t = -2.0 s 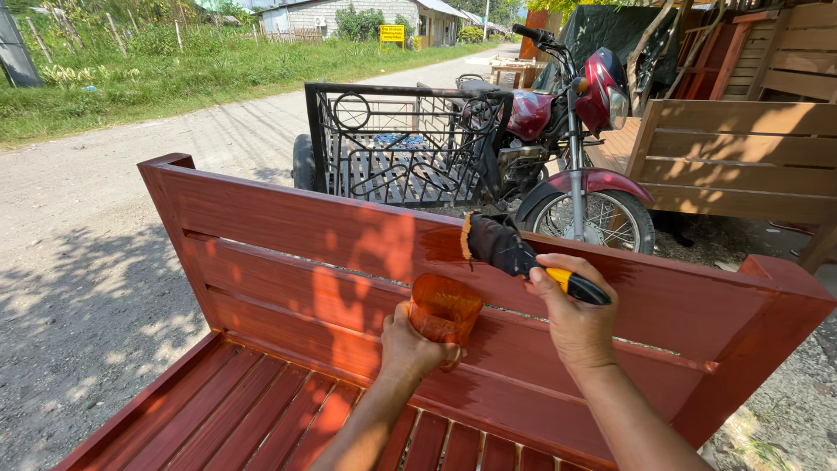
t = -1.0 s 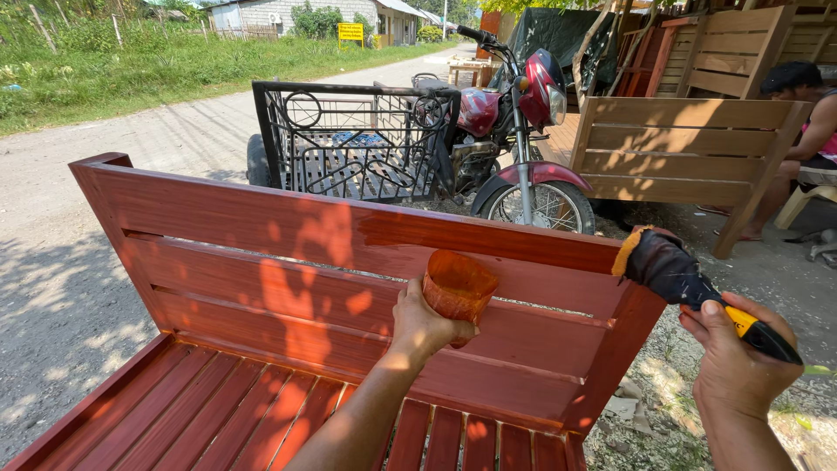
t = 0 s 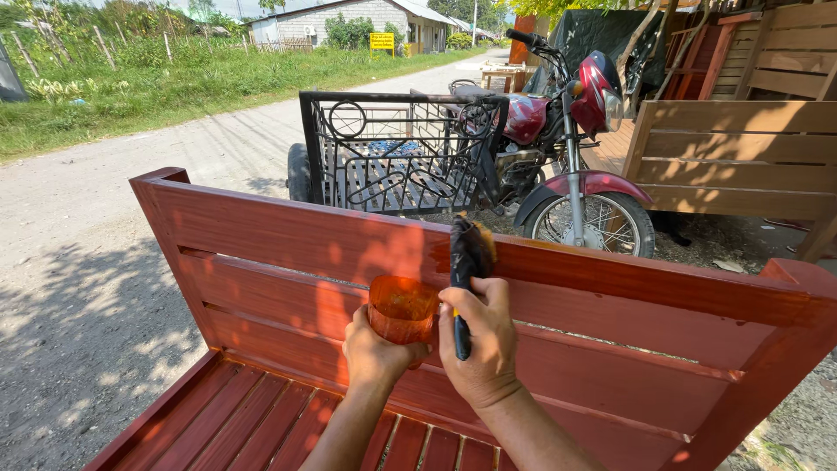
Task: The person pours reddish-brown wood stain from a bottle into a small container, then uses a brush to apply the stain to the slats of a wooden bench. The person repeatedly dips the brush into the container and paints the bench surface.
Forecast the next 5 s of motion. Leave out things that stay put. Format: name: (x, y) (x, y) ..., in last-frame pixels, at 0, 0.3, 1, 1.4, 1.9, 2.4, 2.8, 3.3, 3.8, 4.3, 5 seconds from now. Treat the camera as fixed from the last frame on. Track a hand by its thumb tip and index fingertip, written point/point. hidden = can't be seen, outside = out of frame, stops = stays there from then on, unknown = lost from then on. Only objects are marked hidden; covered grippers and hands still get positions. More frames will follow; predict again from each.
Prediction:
orange plastic stain cup: (402, 310) (391, 320) (485, 329) (488, 327) (408, 321) (385, 329) (410, 329) (461, 329) (463, 324) (433, 320) (358, 324)
black and yellow paintbrush: (464, 277) (438, 286) (691, 355) (794, 398) (625, 344) (432, 317) (531, 339) (708, 382) (769, 390) (732, 393) (424, 322)
left hand: (430, 348)/(378, 308) (423, 358)/(367, 318) (507, 375)/(443, 321) (508, 374)/(446, 318) (442, 355)/(395, 320) (417, 360)/(359, 330) (441, 366)/(378, 327) (487, 371)/(425, 322) (494, 367)/(432, 319) (462, 356)/(402, 318) (397, 352)/(346, 331)
right hand: (446, 301)/(445, 288) (438, 310)/(437, 300) (699, 380)/(705, 371) (791, 424)/(798, 422) (591, 360)/(604, 354) (427, 348)/(425, 338) (534, 367)/(536, 354) (710, 409)/(716, 399) (746, 405)/(756, 405) (699, 413)/(717, 412) (424, 352)/(424, 344)

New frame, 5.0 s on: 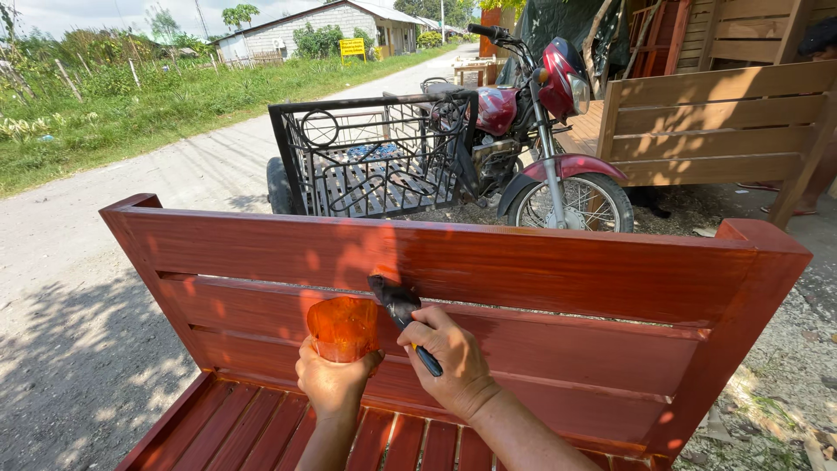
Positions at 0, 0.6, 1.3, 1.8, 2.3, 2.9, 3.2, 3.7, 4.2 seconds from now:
orange plastic stain cup: (343, 328) (431, 316) (406, 318) (355, 329) (409, 318) (482, 299) (480, 298) (437, 301) (434, 308)
black and yellow paintbrush: (404, 318) (636, 332) (623, 333) (429, 325) (589, 313) (794, 329) (736, 348) (629, 343) (664, 346)
left hand: (383, 351)/(331, 337) (466, 350)/(397, 316) (440, 350)/(374, 320) (394, 353)/(334, 333) (441, 350)/(375, 318) (521, 340)/(444, 297) (517, 337)/(440, 295) (472, 337)/(402, 301) (472, 343)/(404, 311)
right hand: (407, 347)/(406, 340) (651, 375)/(645, 360) (612, 365)/(604, 356) (436, 353)/(429, 350) (594, 344)/(597, 335) (782, 358)/(793, 354) (723, 389)/(726, 379) (616, 371)/(620, 364) (657, 358)/(665, 358)

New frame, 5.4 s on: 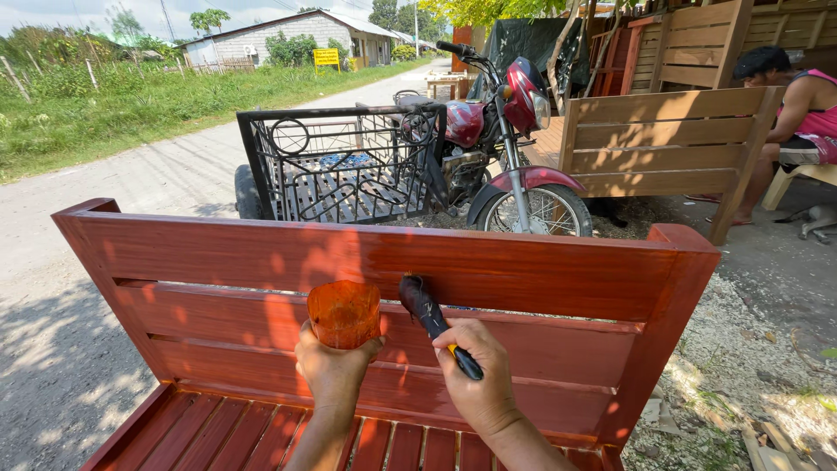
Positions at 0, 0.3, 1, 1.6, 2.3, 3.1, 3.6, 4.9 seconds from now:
orange plastic stain cup: (344, 314) (365, 311) (400, 307) (428, 316) (473, 354) (486, 356) (444, 361) (460, 370)
black and yellow paintbrush: (435, 322) (529, 311) (623, 344) (594, 325) (504, 354) (526, 354) (556, 337) (636, 361)
left hand: (381, 340)/(327, 317) (402, 340)/(334, 316) (436, 338)/(371, 306) (462, 351)/(399, 313) (492, 399)/(445, 325) (513, 395)/(478, 348) (472, 400)/(431, 351) (490, 412)/(424, 361)
right hand: (443, 345)/(445, 338) (535, 336)/(536, 327) (630, 376)/(622, 366) (601, 344)/(596, 334) (515, 371)/(509, 361) (544, 385)/(532, 375) (584, 351)/(580, 342) (659, 379)/(661, 369)

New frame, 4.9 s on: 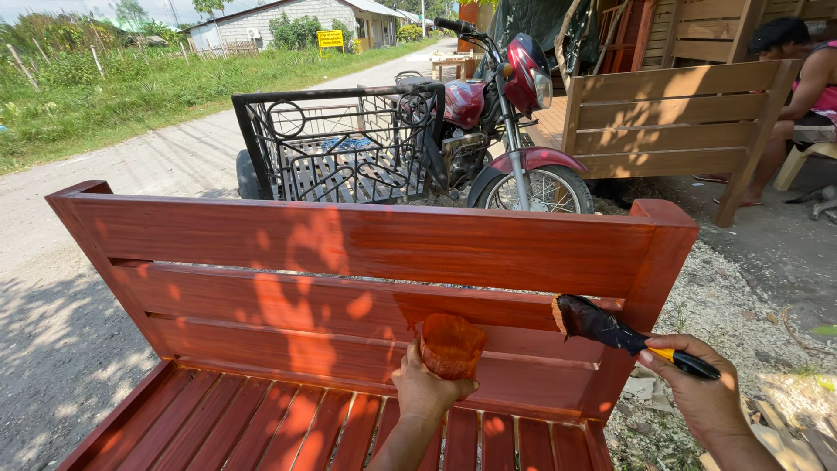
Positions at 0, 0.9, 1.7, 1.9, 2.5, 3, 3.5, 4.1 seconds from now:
orange plastic stain cup: (450, 347) (402, 346) (404, 343) (441, 345) (459, 342) (458, 343) (451, 347) (365, 356)
black and yellow paintbrush: (625, 338) (515, 316) (510, 328) (524, 315) (546, 347) (550, 330) (548, 347) (461, 338)
left hand: (478, 387)/(416, 339) (429, 377)/(370, 345) (431, 372)/(375, 341) (467, 380)/(413, 339) (483, 384)/(428, 327) (481, 385)/(424, 329) (474, 390)/(420, 333) (391, 383)/(338, 361)
right hand: (646, 355)/(649, 346) (528, 335)/(523, 327) (519, 345)/(520, 336) (538, 333)/(541, 324) (563, 371)/(558, 356) (571, 329)/(575, 325) (567, 351)/(575, 347) (471, 346)/(474, 340)

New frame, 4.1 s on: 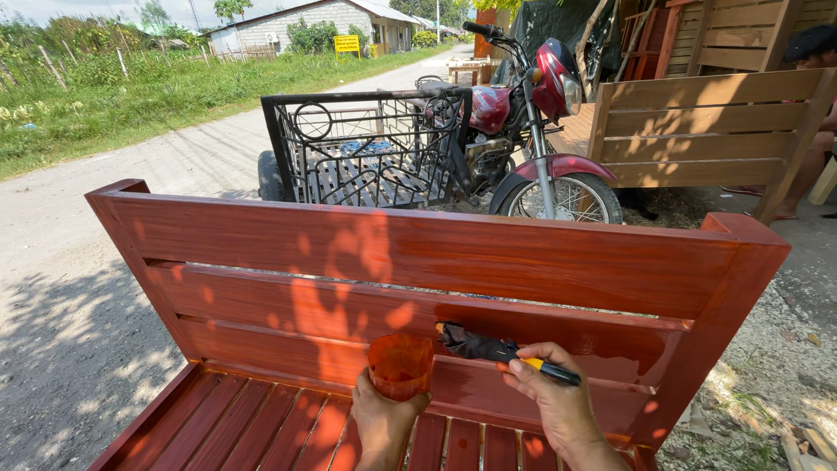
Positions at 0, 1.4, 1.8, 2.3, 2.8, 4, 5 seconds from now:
orange plastic stain cup: (400, 366) (407, 366) (384, 367) (439, 357) (444, 359) (428, 358) (465, 362)
black and yellow paintbrush: (505, 352) (548, 358) (475, 366) (638, 379) (649, 389) (596, 388) (692, 405)
left hand: (428, 396)/(372, 370) (435, 395)/(377, 366) (414, 393)/(358, 369) (470, 389)/(409, 353) (477, 392)/(414, 358) (460, 385)/(401, 355) (499, 393)/(437, 358)
right hand: (516, 360)/(519, 354) (539, 376)/(550, 372) (476, 389)/(474, 379) (646, 398)/(647, 388) (649, 406)/(652, 399) (611, 416)/(602, 408) (696, 426)/(698, 426)

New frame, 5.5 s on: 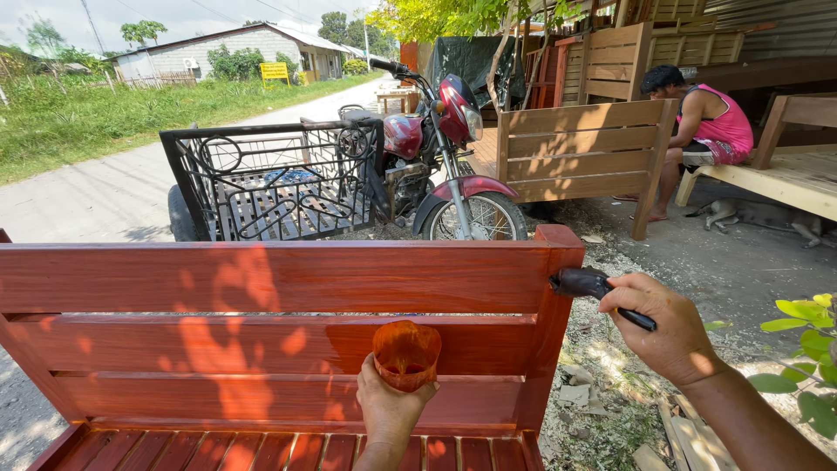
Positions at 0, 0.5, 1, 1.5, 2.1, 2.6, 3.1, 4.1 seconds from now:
orange plastic stain cup: (405, 356) (428, 351) (440, 367) (451, 375) (437, 385) (403, 393) (374, 391) (331, 379)
black and yellow paintbrush: (600, 290) (593, 306) (564, 400) (545, 450) (541, 444) (565, 380) (488, 405) (407, 404)
left hand: (438, 385)/(373, 356) (459, 381)/(394, 346) (473, 398)/(407, 359) (478, 409)/(417, 366) (464, 419)/(405, 375) (431, 425)/(377, 390) (403, 422)/(341, 388) (362, 405)/(299, 379)
right hand: (607, 312)/(604, 305) (597, 347)/(592, 336) (574, 443)/(566, 428) outside outside/(545, 459) (575, 413)/(565, 398) (509, 432)/(491, 425) (437, 450)/(427, 452)

